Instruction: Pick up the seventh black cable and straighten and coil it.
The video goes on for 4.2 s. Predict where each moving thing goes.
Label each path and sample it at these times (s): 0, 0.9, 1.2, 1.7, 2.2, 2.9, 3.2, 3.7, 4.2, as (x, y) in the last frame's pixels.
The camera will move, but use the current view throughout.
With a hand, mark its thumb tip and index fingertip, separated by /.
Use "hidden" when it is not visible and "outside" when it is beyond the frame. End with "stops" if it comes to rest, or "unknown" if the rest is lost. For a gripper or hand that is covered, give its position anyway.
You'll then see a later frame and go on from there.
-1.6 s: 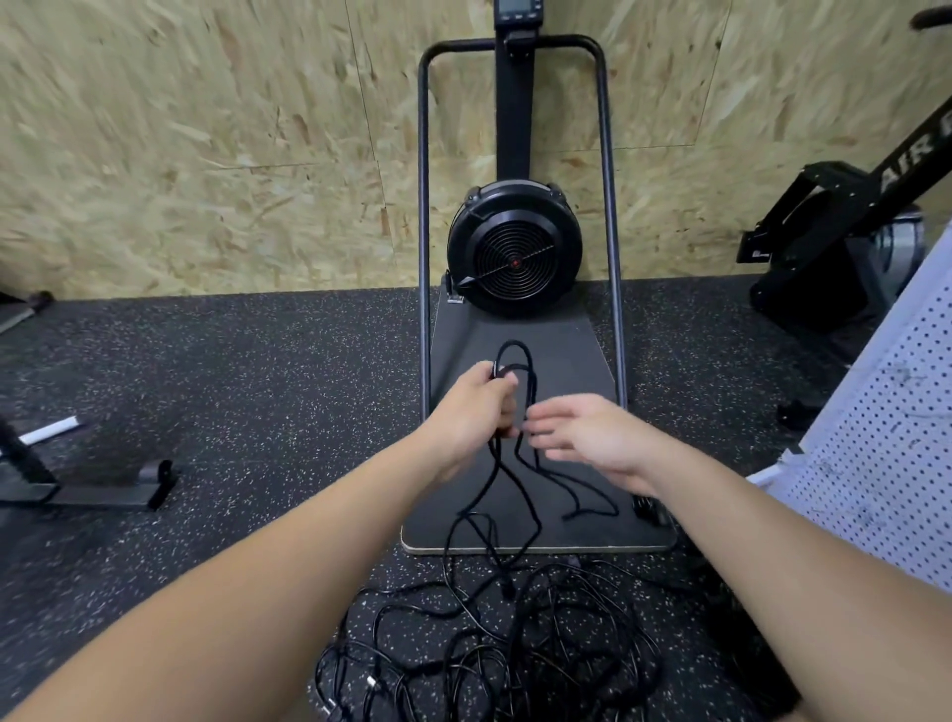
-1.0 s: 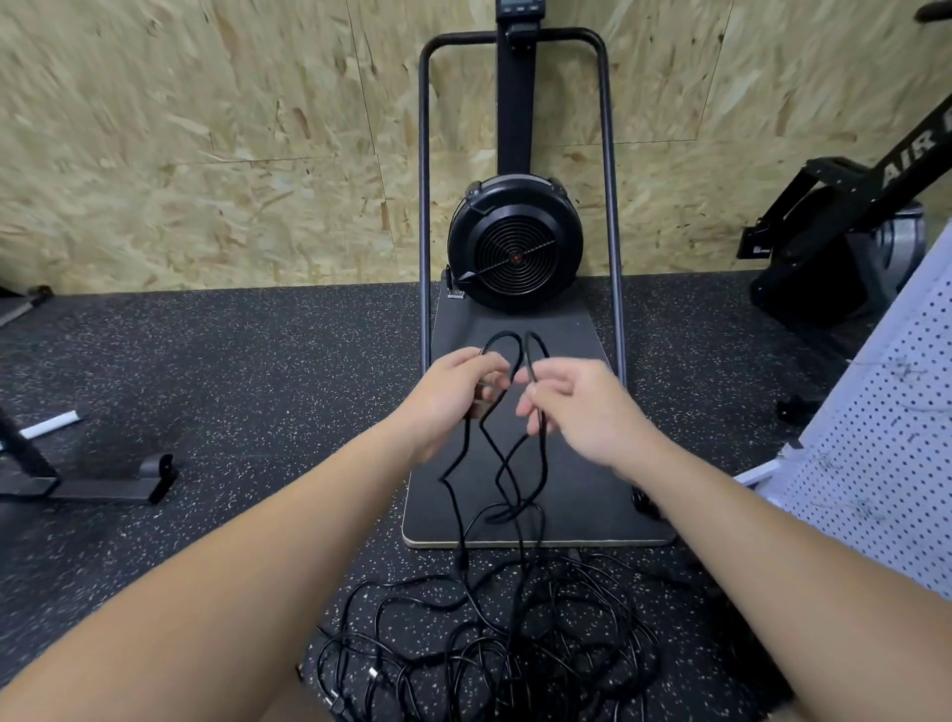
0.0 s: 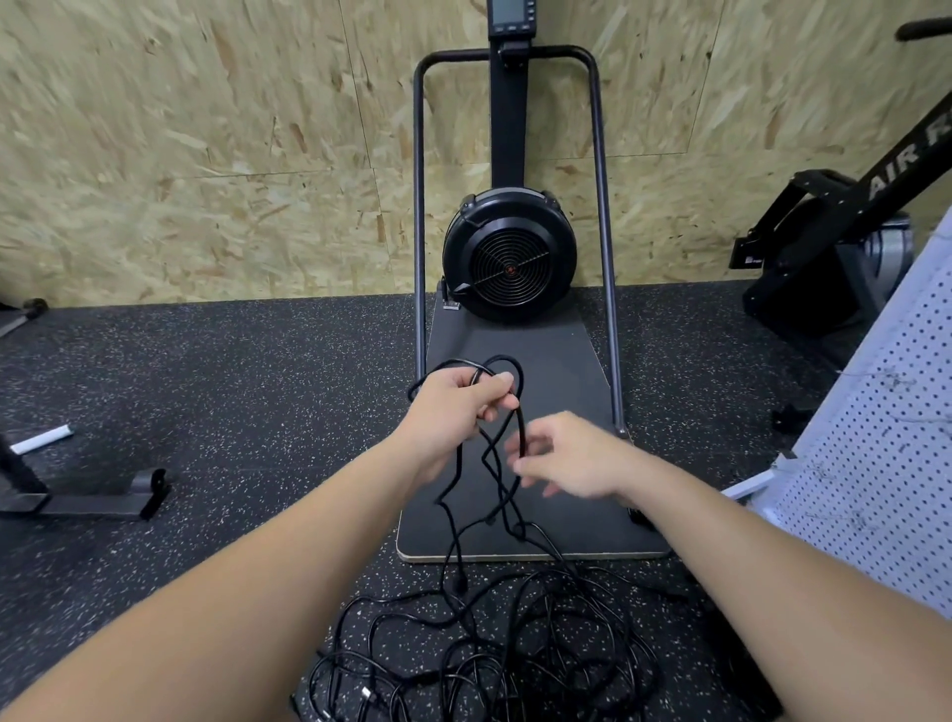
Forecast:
black power cable: (498, 432) (519, 431) (510, 422) (543, 443) (510, 426) (534, 434) (524, 435) (515, 436) (530, 434)
left hand: (508, 377)/(507, 398) (520, 408)/(515, 424) (510, 377)/(512, 393) (553, 454)/(540, 469) (514, 381)/(512, 405) (547, 442)/(539, 446) (525, 406)/(517, 418) (506, 376)/(506, 392) (517, 443)/(524, 418)
right hand: (518, 460)/(509, 458) (553, 401)/(538, 402) (526, 491)/(519, 491) (548, 351)/(537, 365) (514, 467)/(512, 472) (540, 371)/(532, 357) (536, 399)/(531, 405) (515, 503)/(505, 486) (544, 348)/(532, 353)

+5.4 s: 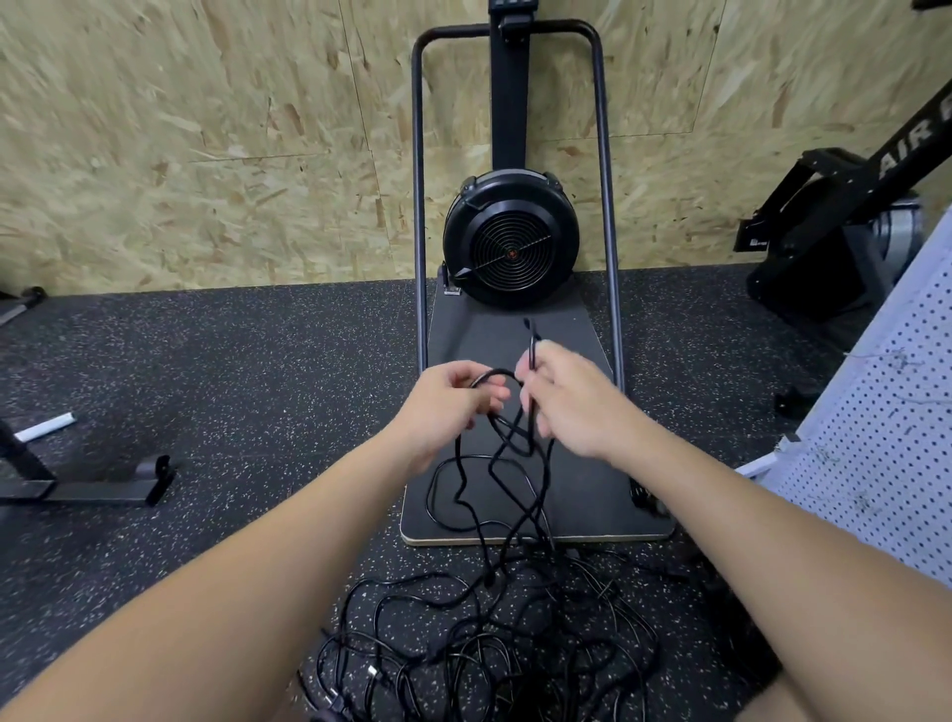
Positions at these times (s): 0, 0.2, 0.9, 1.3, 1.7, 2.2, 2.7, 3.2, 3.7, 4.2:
black power cable: (513, 429) (534, 423) (497, 433) (507, 399) (543, 428) (507, 444) (527, 411) (539, 408) (514, 408) (526, 414)
left hand: (498, 406)/(504, 386) (508, 429)/(517, 415) (483, 388)/(484, 384) (503, 372)/(497, 375) (551, 436)/(543, 434) (516, 387)/(508, 390) (514, 409)/(481, 398) (542, 440)/(509, 425) (507, 385)/(472, 380) (508, 372)/(504, 388)
right hand: (535, 371)/(521, 382) (559, 328)/(532, 326) (502, 456)/(506, 454) (553, 347)/(532, 359) (570, 323)/(550, 335) (515, 430)/(516, 429) (558, 328)/(549, 350) (565, 324)/(553, 340) (530, 361)/(534, 362) (539, 371)/(552, 358)

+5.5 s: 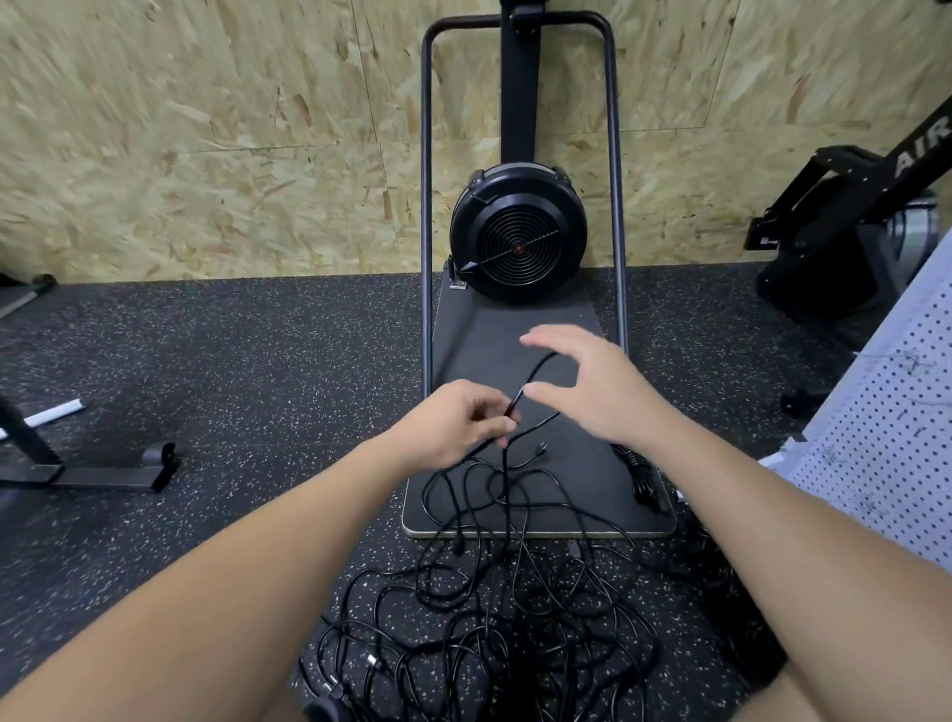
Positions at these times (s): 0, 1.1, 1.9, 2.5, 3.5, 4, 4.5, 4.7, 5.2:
black power cable: (509, 417) (503, 405) (519, 370) (519, 398) (463, 402) (512, 385) (521, 379) (526, 374) (496, 361)
left hand: (511, 424)/(506, 433) (471, 426)/(469, 438) (513, 367)/(510, 393) (544, 383)/(555, 409) (470, 344)/(467, 365) (528, 382)/(540, 390) (537, 392)/(537, 379) (555, 406)/(541, 399) (520, 361)/(517, 362)
right hand: (527, 387)/(523, 339) (557, 399)/(557, 423) (528, 375)/(530, 403) (562, 319)/(543, 340) (524, 412)/(537, 429) (540, 362)/(537, 341) (565, 358)/(565, 367) (553, 331)/(552, 345) (563, 385)/(541, 371)

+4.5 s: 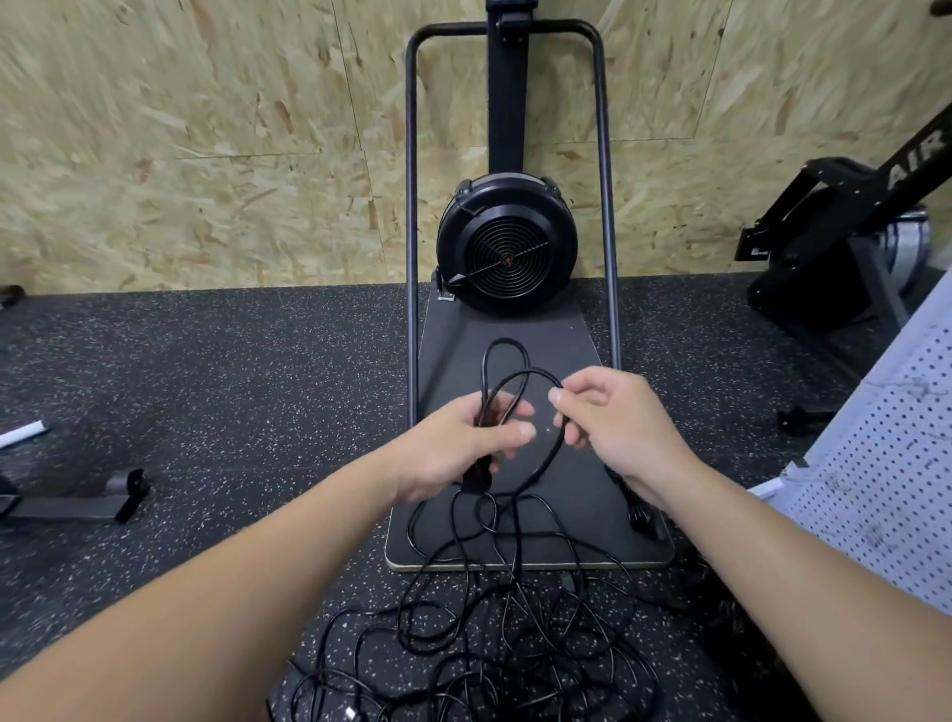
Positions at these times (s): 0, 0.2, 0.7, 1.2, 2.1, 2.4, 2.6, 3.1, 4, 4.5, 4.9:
black power cable: (509, 417) (514, 413) (481, 398) (425, 369) (456, 382) (492, 408) (500, 405) (454, 368) (493, 421) (472, 401) (500, 406)
left hand: (527, 432)/(526, 416) (546, 449)/(531, 439) (507, 398)/(504, 398) (445, 358)/(439, 362) (473, 378)/(485, 385) (517, 408)/(526, 434) (526, 419)/(526, 426) (486, 366)/(474, 367) (511, 433)/(519, 440) (501, 411)/(501, 423) (522, 428)/(518, 451)
right hand: (556, 394)/(556, 403) (544, 366)/(542, 381) (555, 421)/(531, 406) (485, 480)/(493, 490) (522, 412)/(519, 426) (516, 378)/(526, 386) (518, 384)/(536, 394) (517, 519)/(501, 500) (533, 400)/(534, 385) (528, 404)/(527, 418) (540, 357)/(546, 368)

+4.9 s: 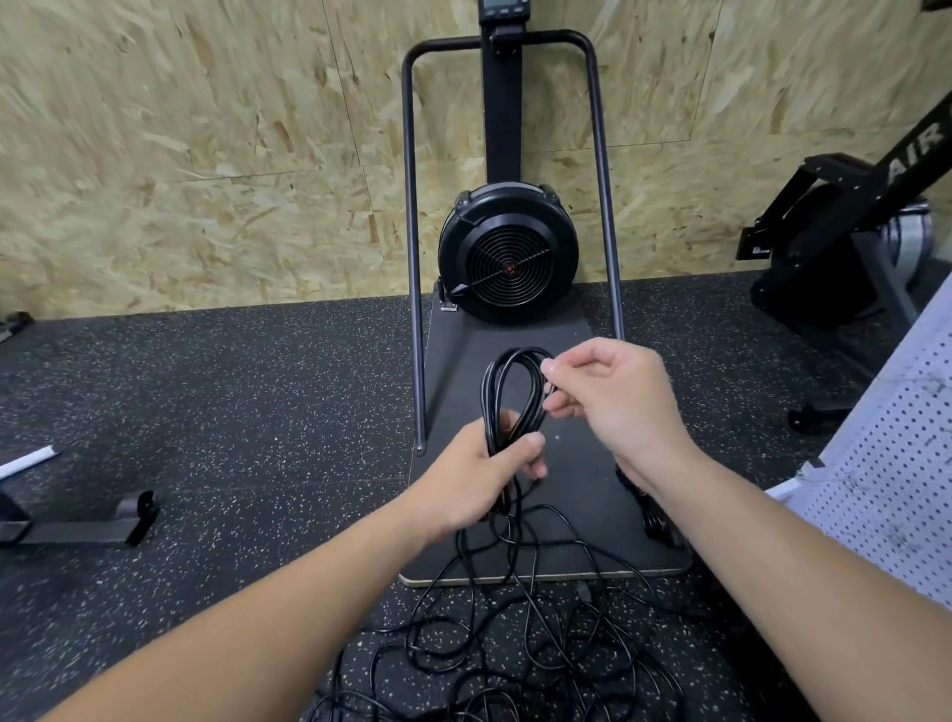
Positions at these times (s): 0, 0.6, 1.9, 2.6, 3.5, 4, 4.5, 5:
black power cable: (512, 417) (467, 379) (459, 389) (533, 431) (434, 389) (488, 414) (467, 402) (521, 419)
left hand: (535, 438)/(531, 462) (499, 370)/(494, 384) (507, 398)/(477, 417) (568, 447)/(560, 476) (469, 372)/(457, 405) (515, 446)/(516, 439) (512, 400)/(489, 427) (548, 439)/(542, 453)
right hand: (550, 366)/(556, 377) (520, 514)/(504, 484) (545, 396)/(545, 422) (564, 358)/(576, 373) (519, 445)/(502, 439) (521, 416)/(528, 409) (537, 371)/(532, 401) (554, 365)/(570, 365)

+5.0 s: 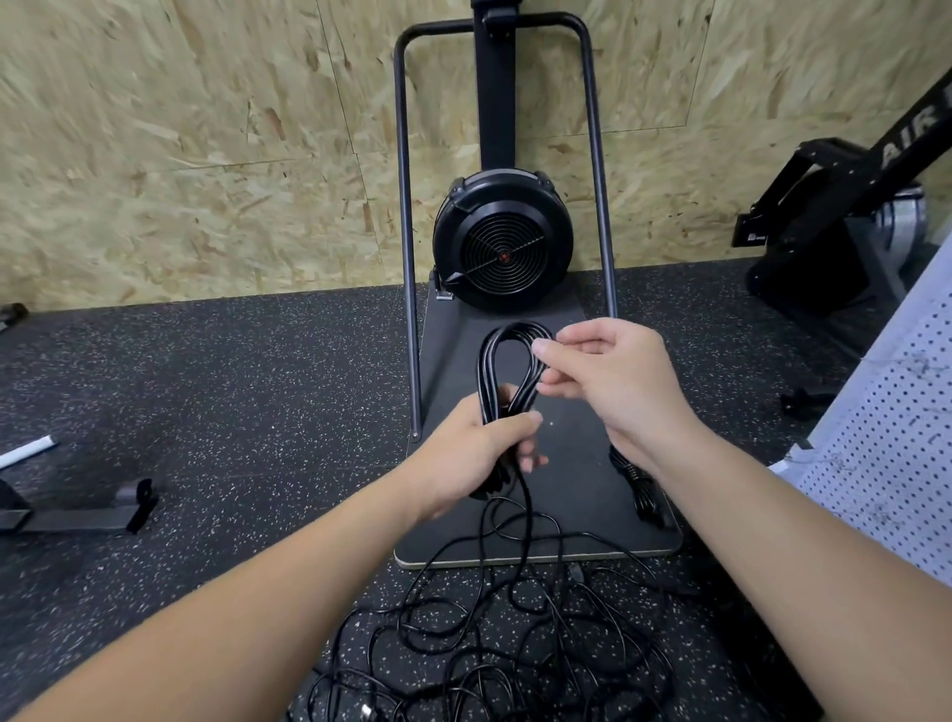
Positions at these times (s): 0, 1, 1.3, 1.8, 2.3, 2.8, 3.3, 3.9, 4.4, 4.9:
black power cable: (509, 399) (487, 402) (488, 402) (447, 370) (511, 408) (477, 373) (410, 351) (483, 390) (447, 367) (485, 399)
left hand: (536, 419)/(529, 432) (495, 360)/(506, 435) (531, 430)/(530, 423) (482, 368)/(473, 383) (548, 439)/(544, 440) (513, 377)/(504, 396) (441, 350)/(436, 374) (506, 432)/(495, 424) (482, 397)/(482, 383) (520, 426)/(516, 429)
right hand: (541, 346)/(557, 346) (494, 397)/(499, 402) (519, 372)/(509, 381) (539, 398)/(543, 425) (548, 349)/(558, 359) (547, 429)/(527, 409) (504, 455)/(497, 449) (514, 390)/(524, 396) (514, 406)/(517, 435) (528, 360)/(523, 377)

